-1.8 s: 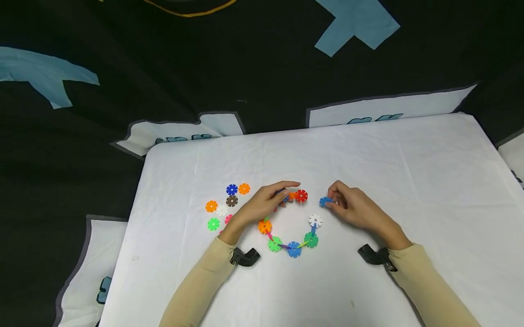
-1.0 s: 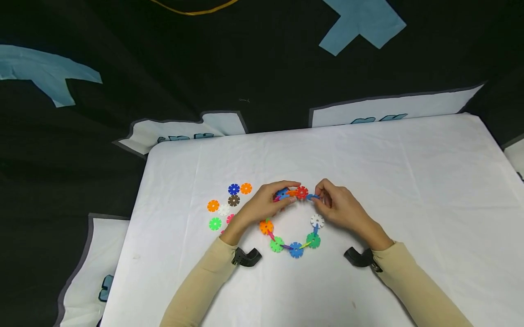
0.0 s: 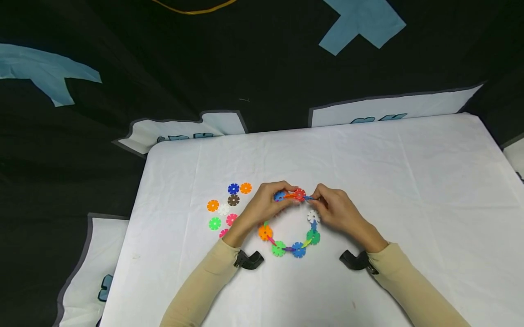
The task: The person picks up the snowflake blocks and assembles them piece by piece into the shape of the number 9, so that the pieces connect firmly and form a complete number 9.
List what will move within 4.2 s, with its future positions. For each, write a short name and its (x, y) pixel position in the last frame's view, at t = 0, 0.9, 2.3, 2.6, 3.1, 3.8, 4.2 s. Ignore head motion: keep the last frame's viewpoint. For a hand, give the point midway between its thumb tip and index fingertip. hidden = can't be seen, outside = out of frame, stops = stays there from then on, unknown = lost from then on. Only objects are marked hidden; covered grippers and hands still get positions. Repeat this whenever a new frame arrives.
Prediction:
ring of linked snowflake blocks: (290, 223) (290, 221) (300, 222) (303, 223) stops

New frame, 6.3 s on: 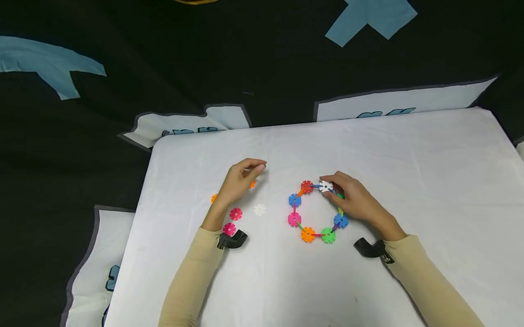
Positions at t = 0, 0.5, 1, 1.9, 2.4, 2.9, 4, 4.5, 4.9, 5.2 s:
ring of linked snowflake blocks: (318, 211) (319, 208) (322, 206) (334, 194) (341, 191) (342, 191) (348, 173) (346, 174) (341, 177) (317, 188)
light blue snowflake block: (316, 186) (320, 183) (323, 181) (341, 166) (348, 162) (350, 162) (361, 148) (359, 150) (354, 152) (328, 163)
dark blue snowflake block: (237, 183) (237, 183) (237, 183) (237, 183) (237, 183) (237, 183) (312, 171) stops
orange snowflake block: (252, 184) (252, 184) (252, 184) (260, 183) (278, 182) (295, 182) (310, 184) stops
orange snowflake block: (215, 198) (215, 198) (218, 201) (269, 189) (295, 183) stops
green snowflake block: (218, 217) (218, 217) (219, 217) hidden hidden hidden hidden (289, 204) stops
light pink snowflake block: (236, 214) (236, 214) (236, 214) (236, 214) (236, 214) (236, 214) hidden (299, 208) stops
deep pink snowflake block: (229, 229) (229, 229) (229, 229) (265, 221) (305, 216) (314, 214) (324, 213) stops
white snowflake block: (260, 210) (260, 210) (260, 210) (260, 209) hidden hidden (312, 205) (312, 202) (312, 202) hidden
left hand: (259, 167) (229, 187) (225, 212) (257, 203) (298, 199) (290, 194) (311, 193) (293, 187) (284, 189) (277, 183)
right hand: (314, 187) (318, 185) (322, 183) (339, 171) (346, 168) (349, 167) (358, 155) (356, 156) (350, 158) (326, 168)

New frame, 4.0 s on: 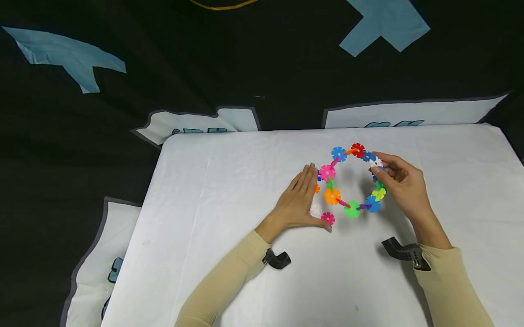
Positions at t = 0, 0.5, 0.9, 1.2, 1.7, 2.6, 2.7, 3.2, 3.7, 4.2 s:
ring of linked snowflake blocks: (354, 181) (352, 182) (347, 184) (323, 193) (285, 207) (262, 213) (263, 213) (264, 214) (265, 216) (273, 221)
light blue snowflake block: (368, 156) (366, 158) (361, 160) (335, 169) (295, 186) (282, 200) (283, 200) (284, 201) (288, 206) (296, 210)
green snowflake block: hidden (293, 208) (291, 210) (291, 210) (291, 210) (305, 203) (304, 203) (305, 204) (308, 205) (304, 204)
light pink snowflake block: hidden (304, 211) (305, 214) (305, 214) (305, 214) (305, 214) (305, 214) (312, 214) (311, 220) (311, 220)
left hand: (316, 198) (298, 192) (289, 192) (283, 186) (270, 187) (258, 193) (260, 193) (273, 195) (278, 198) (286, 202)
right hand: (365, 163) (363, 164) (357, 166) (333, 174) (296, 190) (299, 202) stops

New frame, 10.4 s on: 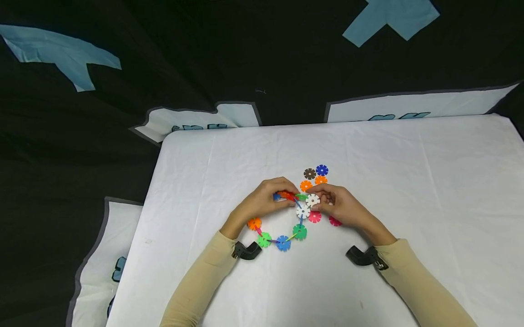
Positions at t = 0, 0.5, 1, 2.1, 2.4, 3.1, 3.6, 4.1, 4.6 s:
white snowflake block: hidden hidden hidden (334, 202) (330, 199) (324, 198) stops
right hand: (302, 200) (304, 201) (302, 203) (327, 202) (321, 201) (317, 202) stops

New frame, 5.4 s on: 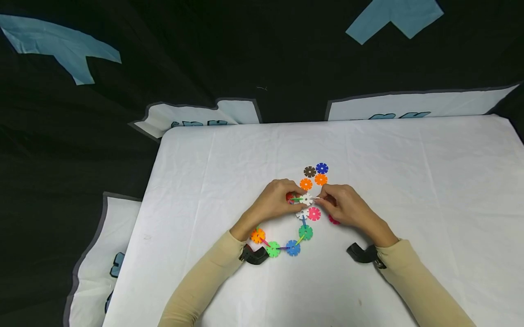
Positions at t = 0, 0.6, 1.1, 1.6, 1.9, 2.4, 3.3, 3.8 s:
ring of linked snowflake blocks: (281, 224) (282, 226) (285, 224) (282, 222) (281, 221) (280, 220) (277, 214) (275, 214)
deep pink snowflake block: (335, 219) (335, 219) (336, 217) (335, 208) (335, 207) (339, 200) (331, 197) (326, 198)
white snowflake block: (316, 198) (319, 195) (323, 197) (325, 203) (325, 205) (323, 203) (319, 197) (315, 198)
right hand: (312, 205) (312, 201) (328, 208) (326, 207) (326, 208) (331, 198) (324, 196) (321, 197)

